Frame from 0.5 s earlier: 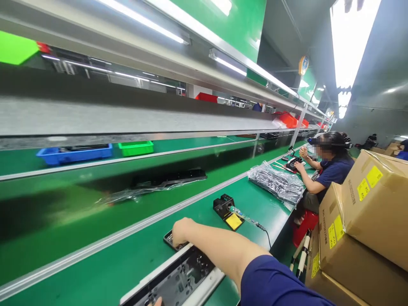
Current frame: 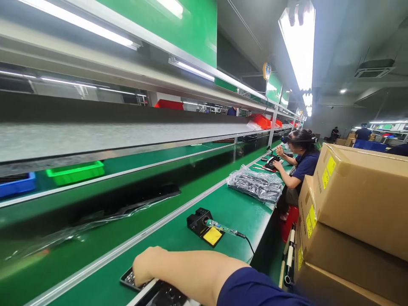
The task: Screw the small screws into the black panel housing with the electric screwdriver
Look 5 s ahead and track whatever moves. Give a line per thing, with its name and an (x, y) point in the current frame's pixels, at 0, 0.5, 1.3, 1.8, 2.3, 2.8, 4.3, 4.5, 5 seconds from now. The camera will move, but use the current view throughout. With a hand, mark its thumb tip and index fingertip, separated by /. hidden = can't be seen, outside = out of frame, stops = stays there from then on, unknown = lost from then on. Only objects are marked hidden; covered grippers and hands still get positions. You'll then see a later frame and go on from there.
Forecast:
right hand: (134, 289)/(142, 277) (102, 304)/(124, 286) (136, 297)/(134, 305) outside outside (167, 303)/outside outside outside outside

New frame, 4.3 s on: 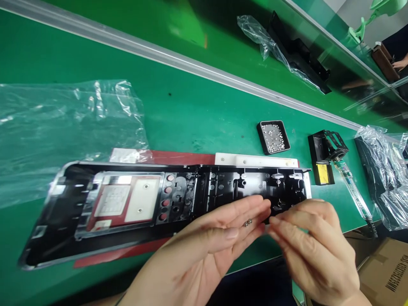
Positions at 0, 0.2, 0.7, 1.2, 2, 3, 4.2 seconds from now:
bunch of small screws: (247, 223) (249, 226) (252, 233) (247, 223) (246, 222) hidden hidden
left hand: (220, 227)/(250, 196) (232, 227)/(259, 199) (228, 233)/(254, 196) (237, 223)/(261, 198) (237, 221)/(260, 197) (233, 228)/(255, 203) (243, 237)/(260, 204)
right hand: (277, 232)/(275, 224) (262, 236)/(255, 228) (262, 248)/(257, 237) (288, 208)/(286, 202) (289, 214)/(289, 208) (254, 239)/(252, 230) (255, 188)/(250, 184)

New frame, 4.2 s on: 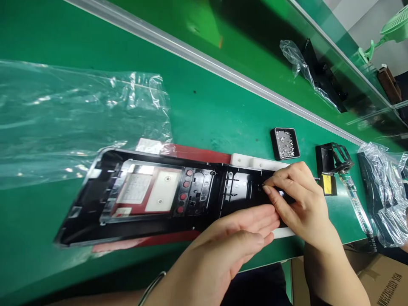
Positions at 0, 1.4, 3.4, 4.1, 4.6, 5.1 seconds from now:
clear-handled electric screwdriver: (357, 204) (357, 204) (357, 204) (357, 204) (361, 206) outside
left hand: (264, 236)/(276, 207) (261, 227)/(280, 212) unknown
right hand: (269, 191)/(266, 186) (260, 248)/(258, 244) (272, 233)/(263, 216) (331, 226)/(332, 220) (381, 214)/(354, 201) outside/(395, 209)

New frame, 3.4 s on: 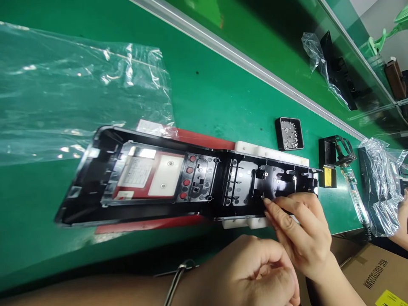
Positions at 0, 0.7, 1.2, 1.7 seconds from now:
clear-handled electric screwdriver: (357, 197) (357, 197) (360, 199) outside
right hand: (275, 220)/(268, 203) (331, 216)/(332, 211) (379, 207)/(353, 194) outside/(393, 203)

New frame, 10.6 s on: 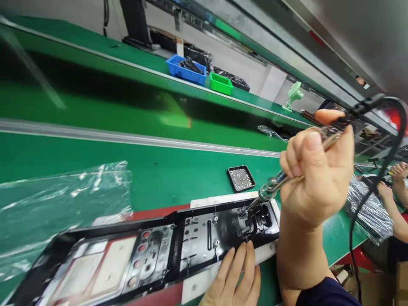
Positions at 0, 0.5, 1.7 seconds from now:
clear-handled electric screwdriver: (303, 157) (283, 176) (284, 177)
right hand: (309, 133)/(315, 116) (309, 134)/(321, 117) (308, 138)/(324, 119)

